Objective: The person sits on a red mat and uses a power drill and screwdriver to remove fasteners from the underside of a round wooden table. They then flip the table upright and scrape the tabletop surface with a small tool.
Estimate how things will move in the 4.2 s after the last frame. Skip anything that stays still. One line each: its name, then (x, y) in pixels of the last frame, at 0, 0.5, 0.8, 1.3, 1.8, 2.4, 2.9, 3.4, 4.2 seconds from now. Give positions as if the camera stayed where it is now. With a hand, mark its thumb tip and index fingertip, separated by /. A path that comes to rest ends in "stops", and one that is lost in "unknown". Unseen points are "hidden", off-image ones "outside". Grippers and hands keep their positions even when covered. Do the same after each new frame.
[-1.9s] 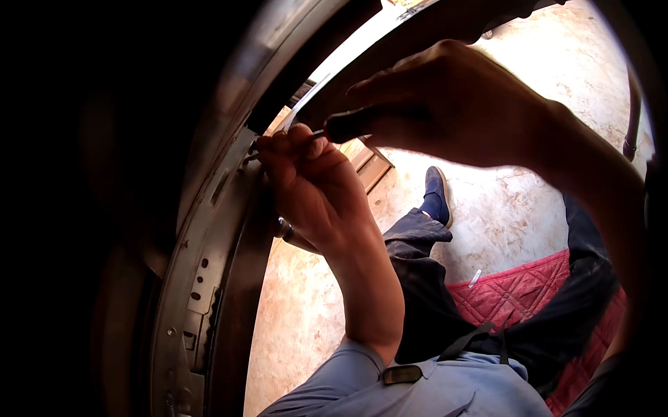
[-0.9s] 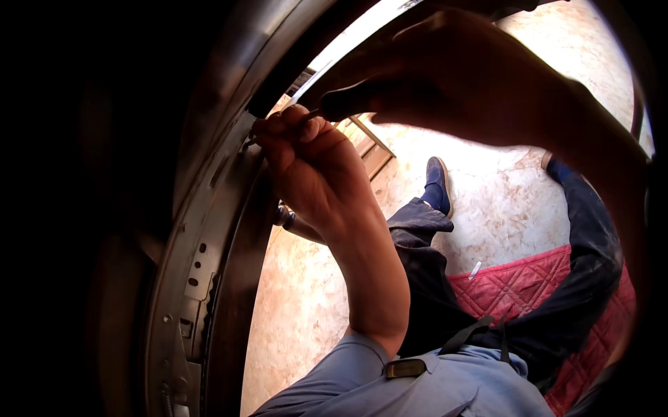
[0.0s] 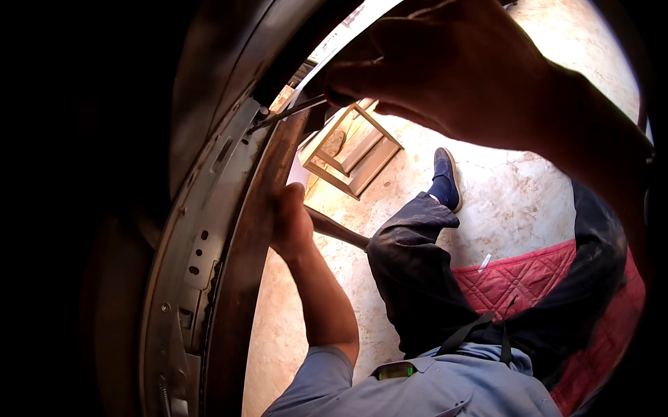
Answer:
red and black screwdriver: (327, 98) (327, 115) (306, 118) (306, 98) (312, 113) (320, 101) (302, 118) (326, 116) (316, 123)
left hand: (283, 182)/(254, 164) (295, 200)/(252, 166) (288, 222)/(254, 178) (292, 222)/(273, 184) (287, 225)/(267, 185) (296, 224)/(272, 178) (288, 226)/(263, 178) (290, 222)/(260, 170) (281, 227)/(260, 171)
right hand: (371, 75)/(362, 58) (380, 114)/(391, 103) (347, 109)/(345, 84) (350, 89)/(334, 69) (349, 123)/(351, 103) (352, 92)/(349, 70) (327, 115)/(394, 117) (348, 104)/(347, 87) (338, 121)/(348, 105)

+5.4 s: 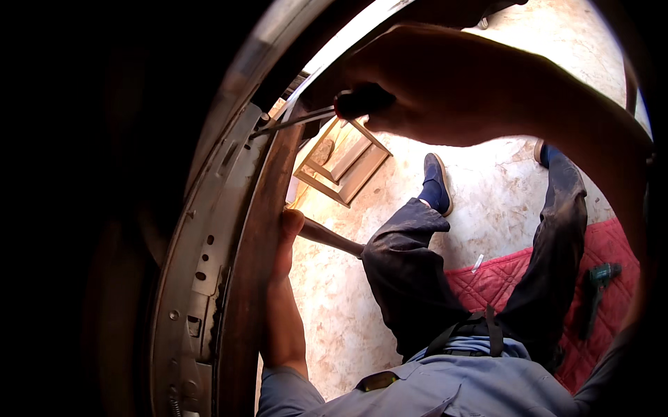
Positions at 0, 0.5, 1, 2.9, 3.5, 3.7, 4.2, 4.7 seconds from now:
red and black screwdriver: (338, 107) (347, 91) (339, 103) (323, 94) (322, 96) (350, 99) (333, 103) (424, 122)
left hand: (301, 211)/(268, 161) (309, 207)/(279, 156) (298, 214)/(273, 164) (306, 219)/(273, 163) (301, 216)/(277, 168) (306, 216)/(285, 168) (294, 220)/(277, 175) (259, 193)/(266, 162)
right hand: (377, 116)/(382, 106) (386, 96)/(386, 82) (406, 102)/(427, 73) (375, 87)/(351, 71) (374, 91)/(348, 72) (383, 101)/(362, 91) (340, 110)/(345, 93) (447, 148)/(452, 140)

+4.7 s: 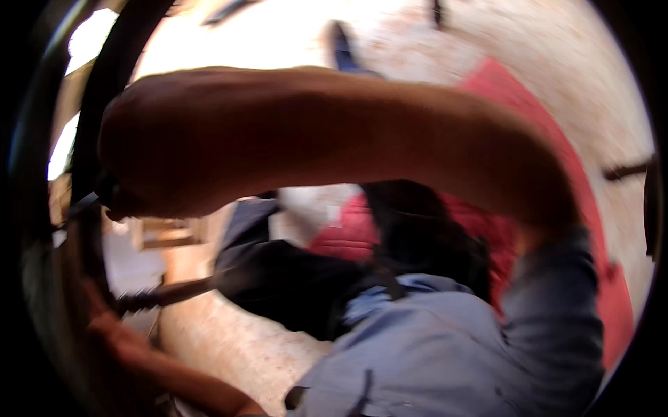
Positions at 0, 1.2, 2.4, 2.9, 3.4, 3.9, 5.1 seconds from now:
red and black screwdriver: (98, 195) (266, 200) (309, 77) outside (299, 41) (456, 102) (463, 127)
green cordless drill: hidden (468, 155) (508, 162) stops
left hand: (94, 326)/(82, 293) (257, 161)/(275, 165) (326, 70)/(321, 70) outside (314, 41)/(313, 40) (450, 107)/(455, 103) (460, 128)/(470, 130)
right hand: (126, 201)/(146, 178) (465, 191)/(482, 183) (530, 284)/(519, 297) (531, 285)/(519, 296) (506, 291)/(505, 291) (451, 283)/(468, 291) (462, 287)/(477, 298)

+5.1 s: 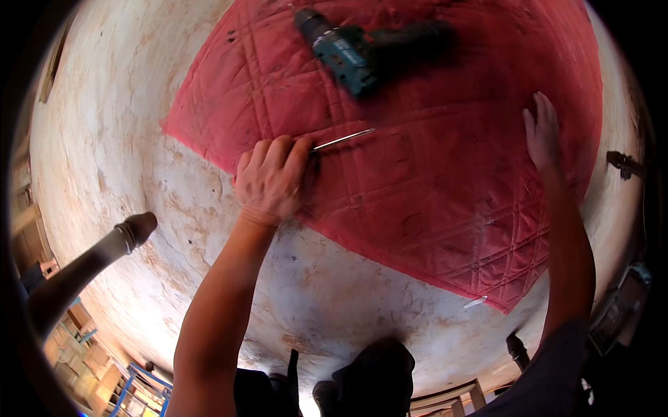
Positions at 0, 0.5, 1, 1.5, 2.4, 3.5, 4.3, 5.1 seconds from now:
red and black screwdriver: (305, 152) (302, 154) (306, 148) (255, 221) (218, 293) outside outside outside
green cordless drill: (360, 54) (379, 69) (462, 241) (464, 232) (381, 314) outside outside outside
left hand: (306, 157)/(307, 139) (309, 159)/(306, 144) (312, 157)/(309, 141) (257, 230)/(256, 218) (228, 295)/(229, 287) outside outside outside
right hand: (520, 109)/(531, 88) (422, 97)/(431, 68) (446, 257)/(475, 245) (452, 247)/(482, 239) (387, 317)/(414, 313) outside outside outside

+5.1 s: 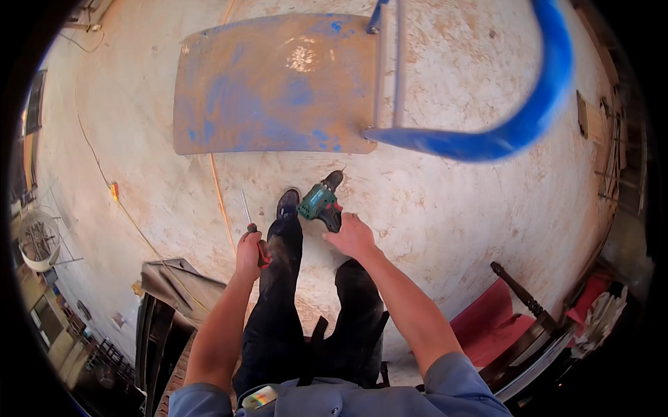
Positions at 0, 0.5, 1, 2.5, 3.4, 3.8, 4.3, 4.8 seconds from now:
red and black screwdriver: (254, 231) (281, 140) (310, 115) hidden hidden hidden hidden hidden
green cordless drill: (322, 204) (334, 113) (335, 113) hidden hidden hidden hidden hidden
curved dark wooden table leaf: hidden hidden hidden (461, 385) (453, 386) (447, 388) (451, 385) (454, 387)
left hand: (260, 232)/(261, 237) (289, 147)/(286, 151) (308, 177)/(298, 163) (493, 384)/(500, 381) (492, 380)/(497, 380) (504, 373)/(511, 370) (521, 341)/(512, 333) (522, 342)/(513, 332)
right hand: (328, 237)/(346, 221) (330, 139)/(348, 131) (347, 218)/(361, 206) (448, 395)/(455, 380) (454, 384)/(465, 379) (441, 385)/(455, 380) (405, 405)/(418, 389) (401, 414)/(402, 402)

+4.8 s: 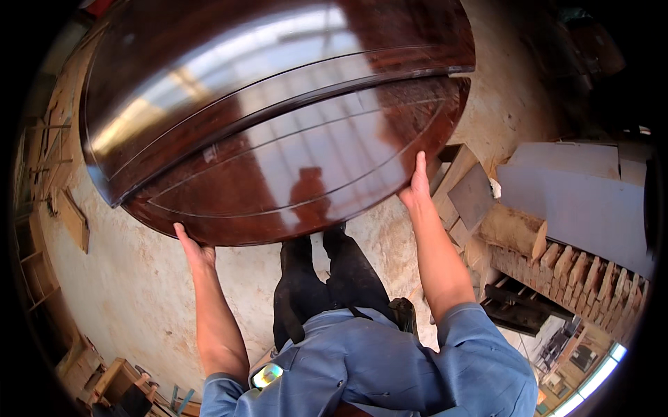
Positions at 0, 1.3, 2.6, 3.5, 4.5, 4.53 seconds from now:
curved dark wooden table leaf: (303, 167) (286, 183) (331, 174) (281, 191) (296, 192) (297, 193)
left hand: (175, 223)/(188, 211) (177, 236)/(190, 221) (157, 238)/(169, 227) (163, 238)/(178, 224) (159, 246)/(174, 234) (159, 246)/(174, 234)
right hand: (420, 150)/(402, 149) (443, 148)/(422, 147) (466, 118)/(444, 120) (474, 116)/(456, 118) (468, 128)/(449, 130) (468, 129)/(449, 131)

